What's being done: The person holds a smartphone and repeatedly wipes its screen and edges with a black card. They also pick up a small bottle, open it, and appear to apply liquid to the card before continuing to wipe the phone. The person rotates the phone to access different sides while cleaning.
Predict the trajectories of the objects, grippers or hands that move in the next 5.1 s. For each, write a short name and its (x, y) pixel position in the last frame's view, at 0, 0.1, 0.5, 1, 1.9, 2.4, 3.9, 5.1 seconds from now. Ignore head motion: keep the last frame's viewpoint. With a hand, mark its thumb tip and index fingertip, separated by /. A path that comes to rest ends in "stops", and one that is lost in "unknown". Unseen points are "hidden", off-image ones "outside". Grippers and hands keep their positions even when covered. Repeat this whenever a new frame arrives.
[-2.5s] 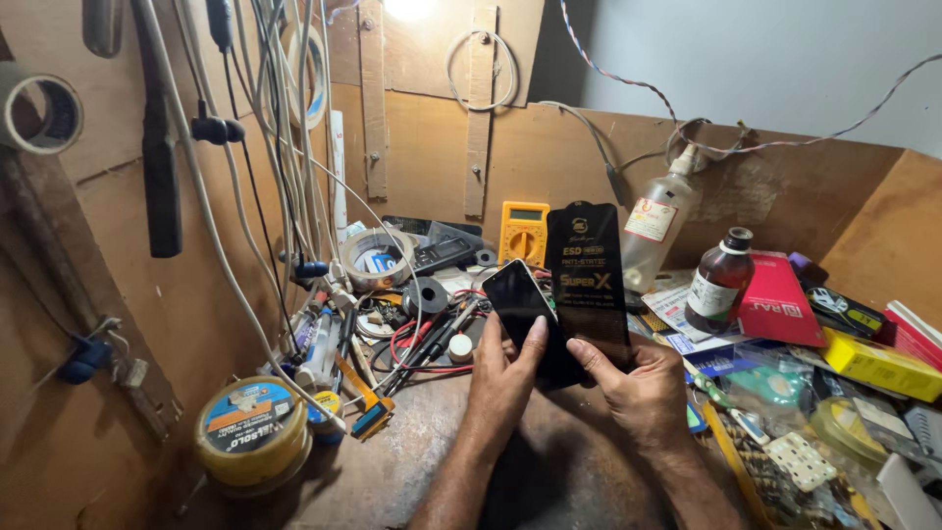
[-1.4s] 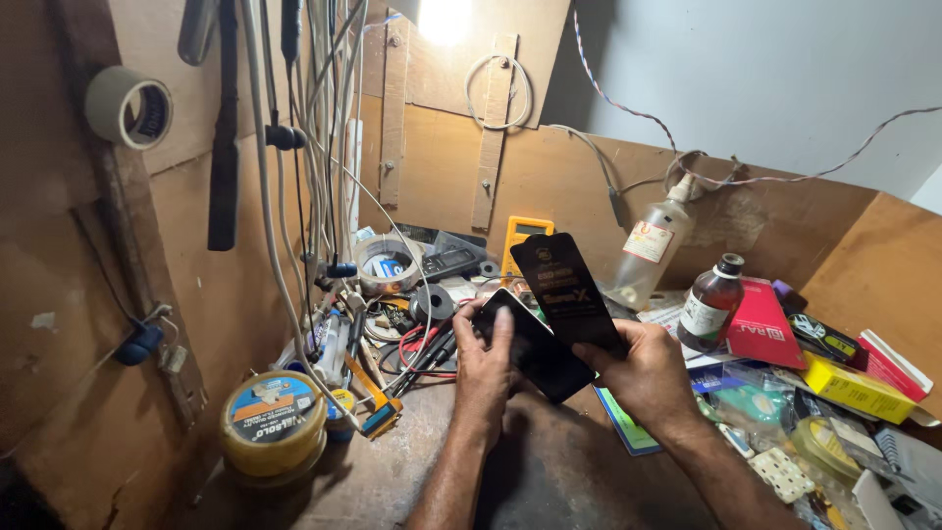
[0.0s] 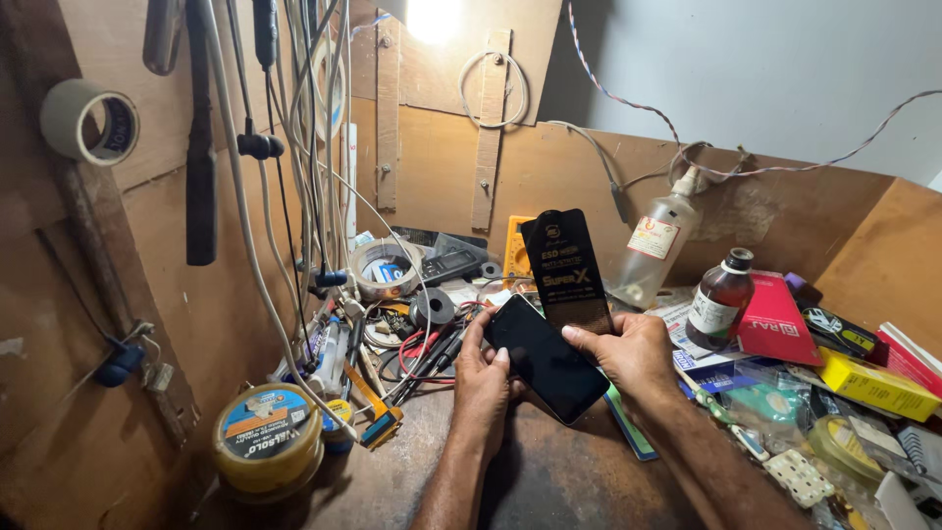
black smartphone: (546, 359) (545, 359) (547, 361) (547, 364) (547, 363) (550, 376) (549, 391) (547, 394)
black card with gold lettering: (567, 277) (566, 275) (560, 273) (556, 270) (547, 266) (585, 301) (583, 346) (583, 346)
small brown bottle with white label: (718, 302) (718, 302) (718, 302) (718, 302) (718, 302) (718, 302) (646, 320) (619, 319)
left hand: (506, 351)/(493, 308) (505, 351)/(494, 309) (507, 353)/(497, 310) (508, 355)/(499, 311) (527, 347)/(496, 317) (522, 353)/(507, 326) stops
right hand: (567, 332)/(573, 330) (566, 331)/(572, 329) (561, 328)/(569, 328) (559, 323)/(564, 321) (556, 323)/(556, 326) (592, 326)/(594, 336) (660, 341)/(628, 293) (638, 317)/(604, 295)

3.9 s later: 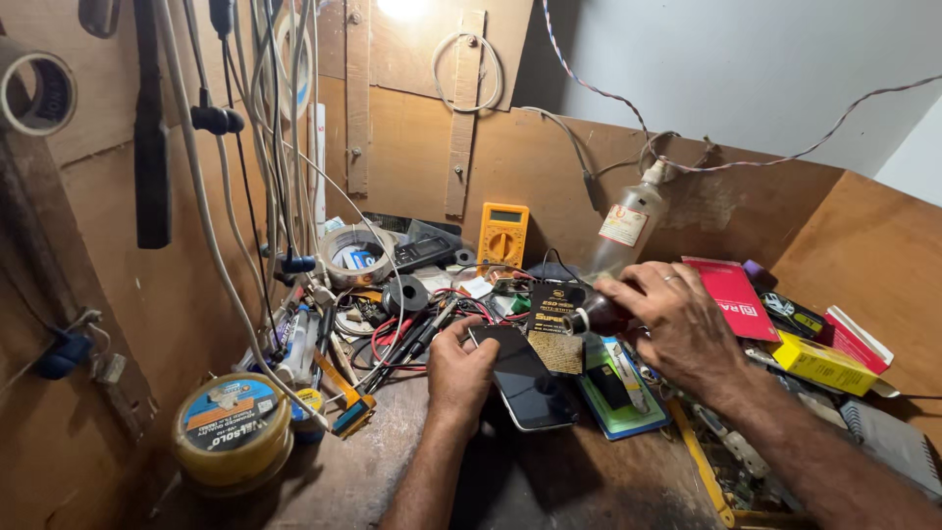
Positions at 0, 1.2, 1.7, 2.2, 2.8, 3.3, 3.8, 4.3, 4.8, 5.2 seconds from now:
black smartphone: (523, 378) (521, 382) (523, 382) (521, 380) (520, 381) (524, 383) (521, 385) (523, 381) (507, 388) (506, 391)
small brown bottle with white label: (618, 308) (592, 307) (592, 307) (587, 308) (687, 255) (678, 280) stops
right hand: (631, 329)/(601, 281) (610, 305)/(578, 283) (609, 307)/(579, 287) (602, 306)/(576, 290) (666, 259)/(700, 253) (656, 283)/(699, 277) (643, 295)/(712, 258) (652, 298)/(741, 253) (560, 344)/(553, 346) (544, 366)/(542, 374)

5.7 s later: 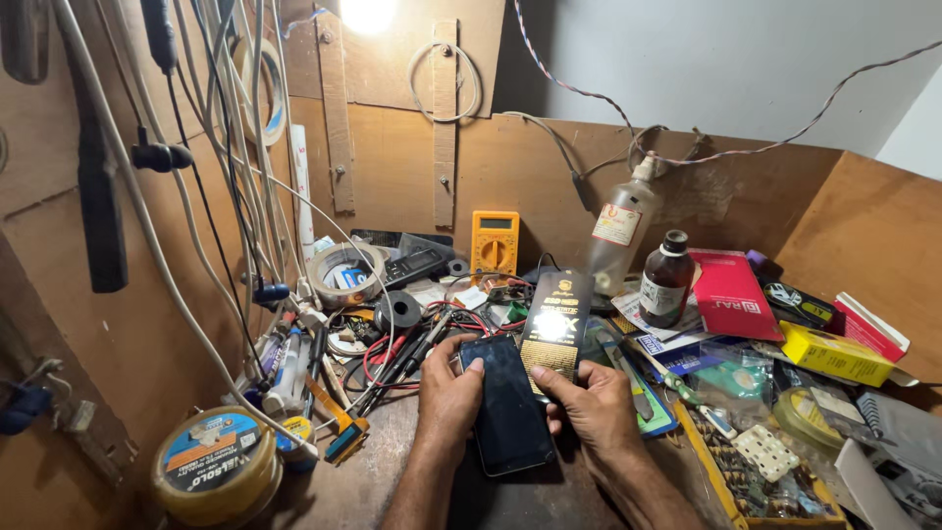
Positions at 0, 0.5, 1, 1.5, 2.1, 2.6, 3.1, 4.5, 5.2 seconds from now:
black smartphone: (506, 405) (510, 406) (512, 408) (511, 409) (508, 410) (505, 405) (509, 405) (491, 385) (485, 382)
black card with gold lettering: (556, 331) (556, 328) (555, 324) (556, 322) (555, 327) (552, 325) (552, 324) (555, 344) (553, 353)
left hand: (480, 361)/(476, 337) (485, 363)/(482, 340) (490, 361)/(486, 337) (487, 361)/(483, 337) (482, 362)/(478, 339) (480, 359)/(478, 336) (483, 359)/(483, 335) (455, 348)/(448, 324) (450, 341)/(444, 319)
right hand: (537, 370)/(537, 379) (539, 366)/(540, 372) (541, 358)/(540, 361) (539, 359)/(539, 365) (536, 366)/(537, 373) (534, 366)/(535, 370) (534, 362)/(537, 368) (539, 388)/(546, 401) (542, 402)/(543, 407)

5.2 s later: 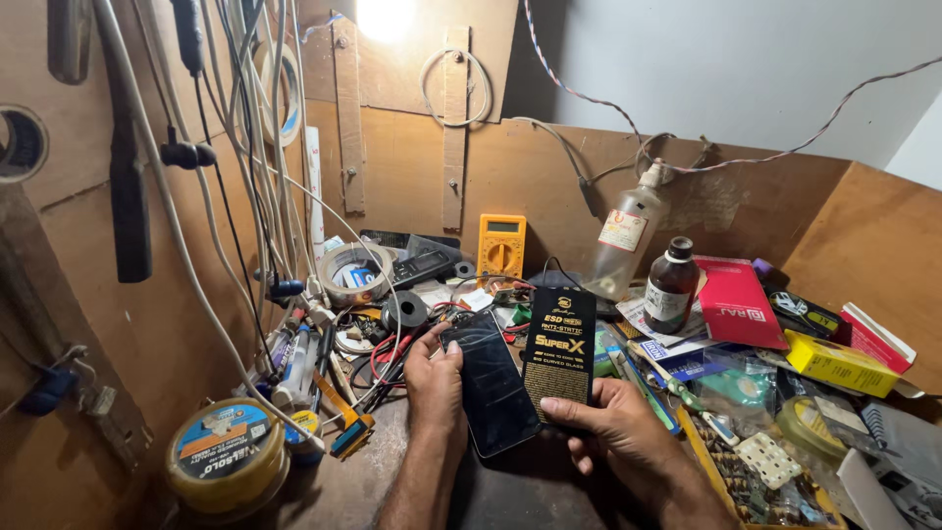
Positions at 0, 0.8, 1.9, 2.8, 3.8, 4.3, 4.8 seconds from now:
black smartphone: (490, 383) (496, 345) (491, 347) (486, 346) (516, 354) (521, 358) (525, 360)
black card with gold lettering: (559, 355) (574, 325) (566, 332) (588, 328) (657, 297) (653, 302) (646, 320)
left hand: (457, 341)/(451, 319) (525, 339)/(480, 310) (515, 339)/(477, 320) (504, 332)/(470, 317) (547, 362)/(503, 308) (558, 366)/(504, 313) (554, 366)/(523, 328)
right hand: (548, 403)/(548, 408) (547, 392)/(555, 409) (540, 389)/(545, 401) (554, 384)/(555, 390) (579, 330)/(583, 331) (573, 336)/(575, 339) (571, 345)/(574, 346)

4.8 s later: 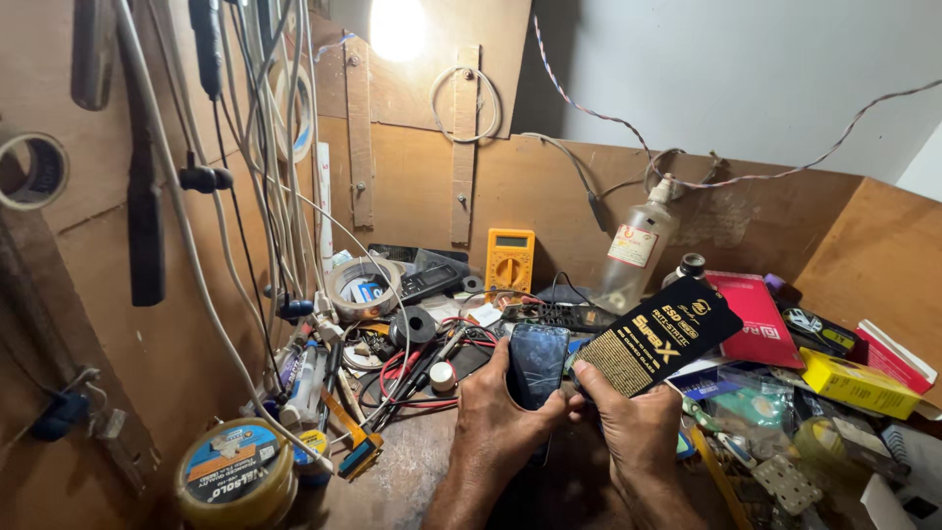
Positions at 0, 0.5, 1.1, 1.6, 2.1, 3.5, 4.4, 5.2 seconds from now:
black smartphone: (534, 381) (539, 385) (541, 386) (544, 389) (546, 392) (536, 403) (534, 402) (491, 362)
black card with gold lettering: (656, 340) (658, 342) (652, 347) (661, 344) (664, 338) (626, 321) (627, 329) (636, 344)
left hand: (564, 388)/(532, 348) (582, 396)/(538, 353) (575, 402)/(532, 353) (571, 404)/(533, 353) (570, 405)/(525, 349) (551, 431)/(522, 355) (551, 430)/(527, 364) (512, 356)/(450, 330)
right hand: (581, 365)/(584, 366) (583, 368)/(589, 366) (579, 371)/(582, 372) (587, 363)/(593, 363) (591, 359)/(592, 360) (598, 365)/(600, 364) (597, 365)/(601, 365) (568, 387)/(574, 387)

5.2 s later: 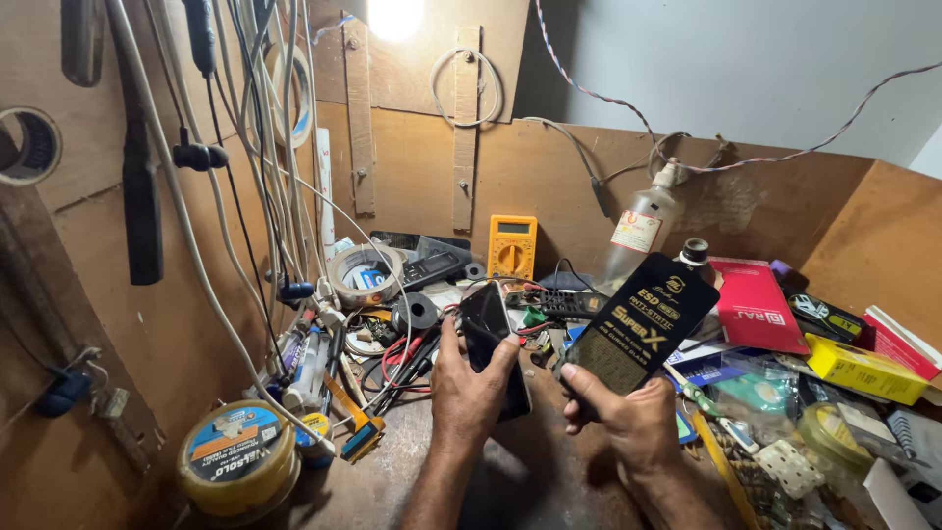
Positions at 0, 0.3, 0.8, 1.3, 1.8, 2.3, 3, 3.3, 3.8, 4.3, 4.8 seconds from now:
black card with gold lettering: (639, 330) (622, 332) (616, 332) (599, 337) (599, 337) (593, 336) (591, 336) (594, 330) (606, 329) stops
left hand: (514, 343)/(452, 316) (509, 337)/(439, 320) (516, 339)/(440, 319) (519, 338)/(439, 315) (521, 342)/(451, 314) (531, 350)/(475, 317) (527, 360)/(470, 335) (525, 345)/(474, 325) (507, 335)/(487, 328) stops
right hand: (570, 373)/(576, 373) (553, 382)/(556, 382) (546, 387)/(549, 387) (541, 388)/(542, 383) (543, 390)/(548, 395) (540, 396)/(544, 392) (538, 396)/(538, 395) (539, 388)/(543, 396) stops

